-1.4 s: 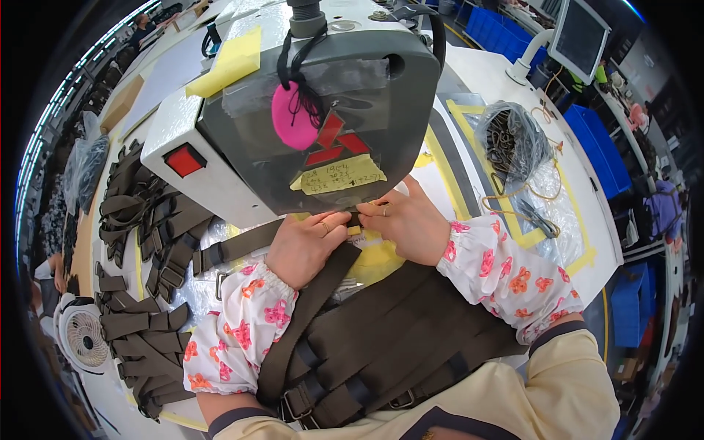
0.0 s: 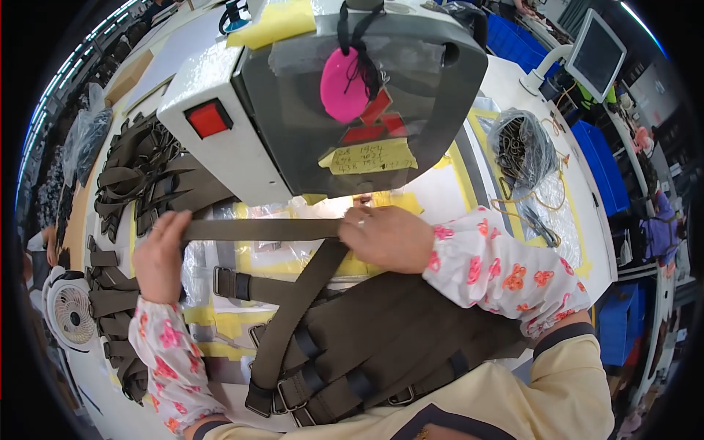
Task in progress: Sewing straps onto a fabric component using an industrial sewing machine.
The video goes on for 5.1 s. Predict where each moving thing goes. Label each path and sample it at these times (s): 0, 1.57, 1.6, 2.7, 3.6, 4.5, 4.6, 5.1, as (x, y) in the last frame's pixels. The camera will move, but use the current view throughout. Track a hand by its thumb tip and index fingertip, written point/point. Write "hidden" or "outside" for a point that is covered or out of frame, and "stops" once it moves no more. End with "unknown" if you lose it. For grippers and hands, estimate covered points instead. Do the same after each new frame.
olive webbing strap with buckle: (264, 230) (200, 200) stops
olive webbing strap with buckle: (295, 306) (292, 298) (291, 294) (313, 243) (270, 259) (259, 259) (244, 261) (257, 256)
left hand: (172, 239)/(183, 214) (225, 313)/(223, 311) (225, 293)/(226, 292) (370, 267)/(394, 241) (369, 250)/(363, 247) (359, 225)/(354, 221) (361, 227)/(362, 215) (374, 226)/(373, 194)
right hand: (358, 242)/(353, 229) (397, 264)/(398, 253) (399, 264)/(401, 253) (552, 422)/outside (498, 149)/(505, 147) (381, 231)/(392, 222) (384, 236)/(397, 230) (388, 225)/(402, 218)

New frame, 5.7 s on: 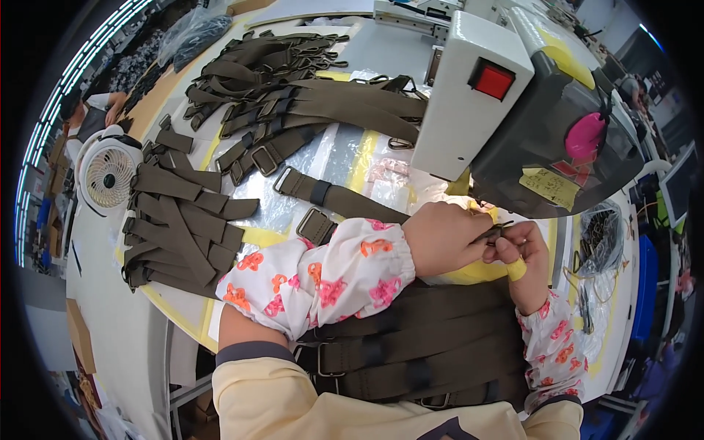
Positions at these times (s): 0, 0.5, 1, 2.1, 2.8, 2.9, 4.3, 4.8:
olive webbing strap with buckle: (368, 209) (390, 222) (390, 228) (438, 232) (443, 212) (442, 213) (385, 194) (385, 186)
metal snap hook: (498, 229) hidden hidden (498, 277) (503, 231) (503, 232) hidden hidden
left hand: (485, 250)/(483, 233) (481, 245)/(468, 234) (456, 245)/(477, 228) (468, 239)/(478, 234) (457, 233)/(475, 225) (457, 233)/(476, 225) (443, 229)/(460, 223) (445, 224)/(458, 214)
right hand: (500, 238)/(506, 234) (499, 233)/(486, 250) (489, 232)/(471, 251) (498, 221)/(477, 226) (482, 239)/(494, 210) (482, 239)/(493, 210) (483, 248)/(480, 232) (484, 245)/(481, 231)

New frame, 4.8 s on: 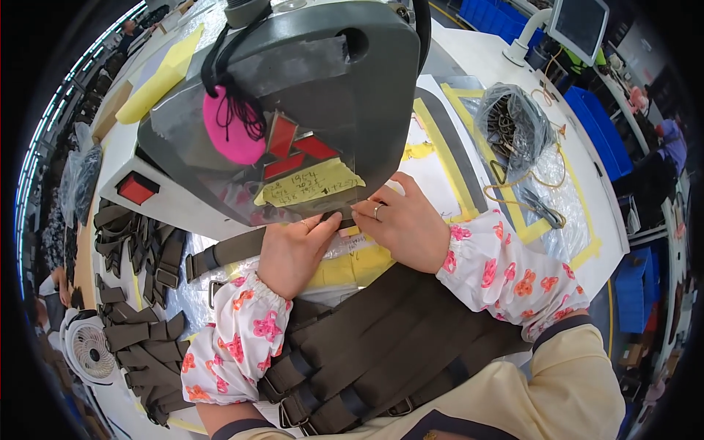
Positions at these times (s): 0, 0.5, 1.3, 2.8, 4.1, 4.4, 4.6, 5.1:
olive webbing strap with buckle: (251, 243) (244, 240) (204, 243) (233, 231) (271, 240) stops
bunch of olive straps with hooks: (160, 251) (160, 251) (160, 251) (160, 251) (194, 202) (204, 174) (193, 200) (188, 194)
left hand: (328, 235)/(333, 218) (325, 225)/(330, 208) (322, 219)/(324, 206) (320, 219)/(333, 207) (199, 211)/(193, 194) (202, 193)/(203, 181) (201, 176)/(201, 164) (199, 206)/(185, 179)
right hand: (378, 228)/(365, 219) (373, 215)/(366, 208) (377, 211)/(359, 199) (385, 207)/(359, 200) (547, 193)/(548, 181) (437, 121)/(441, 121) (439, 141)/(442, 140) (452, 171)/(454, 169)

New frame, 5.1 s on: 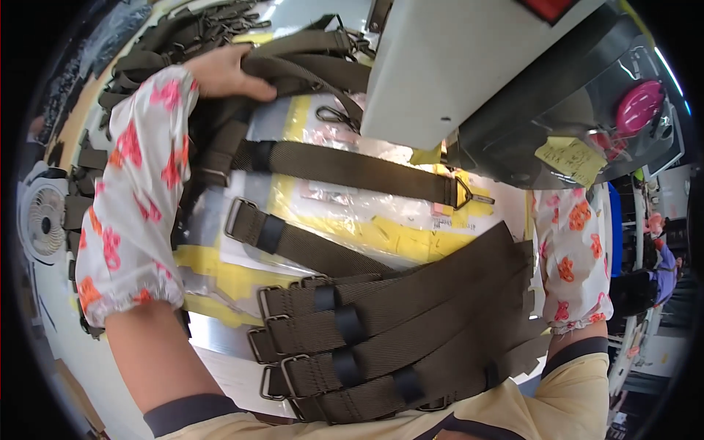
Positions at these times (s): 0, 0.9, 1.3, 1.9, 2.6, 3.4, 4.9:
olive webbing strap with buckle: (347, 168) (347, 168) (347, 168) (392, 175) (334, 153) hidden (270, 104)
olive webbing strap with buckle: hidden (415, 279) (415, 279) (415, 279) (415, 279) (424, 284) (338, 188)
bunch of olive straps with hooks: (269, 71) (210, 65) (161, 66) (141, 101) stops
left hand: (265, 93)/(259, 61) (163, 103)/(184, 67) (117, 98)/(131, 45) (349, 176)/(360, 159) (277, 130)/(291, 118) (315, 338)/(317, 312) (440, 223)/(449, 191)
right hand: (515, 198)/(514, 198) (499, 194)/(502, 197) (503, 194)/(507, 199) (495, 223)/(499, 205) (393, 211)/(389, 197) (455, 270)/(464, 243) (481, 195)/(481, 188)

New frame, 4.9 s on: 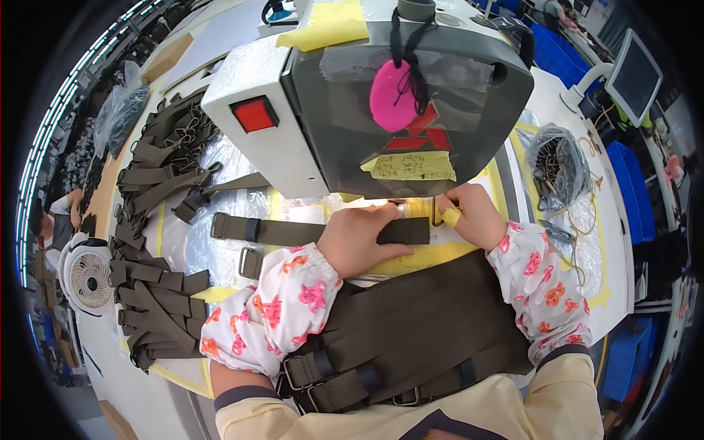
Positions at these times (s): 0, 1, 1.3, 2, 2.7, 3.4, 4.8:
olive webbing strap with buckle: (303, 233) (312, 235) (309, 243) (307, 251) (314, 253) (340, 216) (304, 216)
metal snap hook: (437, 212) (432, 246) hidden hidden (430, 259) hidden hidden
left hand: (403, 240)/(405, 210) (421, 228)/(413, 218) (407, 222)/(407, 211) (394, 235)/(398, 220) (419, 249)/(418, 234) (400, 224)/(408, 205) (376, 229)/(390, 213)
right hand: (443, 204)/(442, 197) (423, 208)/(414, 226) (421, 216)/(415, 236) (410, 218)/(405, 232) (417, 208)/(414, 221) (419, 217)/(420, 184) (417, 229)/(406, 213)

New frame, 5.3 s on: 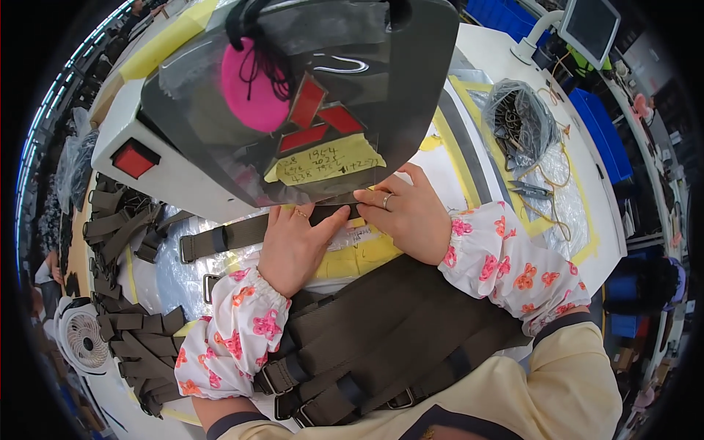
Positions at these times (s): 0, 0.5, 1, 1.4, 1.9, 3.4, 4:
olive webbing strap with buckle: (251, 231) (248, 230) (208, 223) (199, 220) (246, 222) (200, 216) (250, 227)
left hand: (322, 230)/(342, 205) (325, 227)/(338, 212) (318, 205)/(327, 195) (314, 206)/(322, 196) (327, 222)/(339, 208) (276, 218)/(280, 199) (169, 242)/(180, 217)
right hand: (380, 218)/(371, 210) (386, 220)/(367, 206) (377, 196)/(369, 195) (381, 196)/(364, 189) (383, 220)/(366, 208) (381, 198)/(367, 196) (355, 229)/(347, 224)

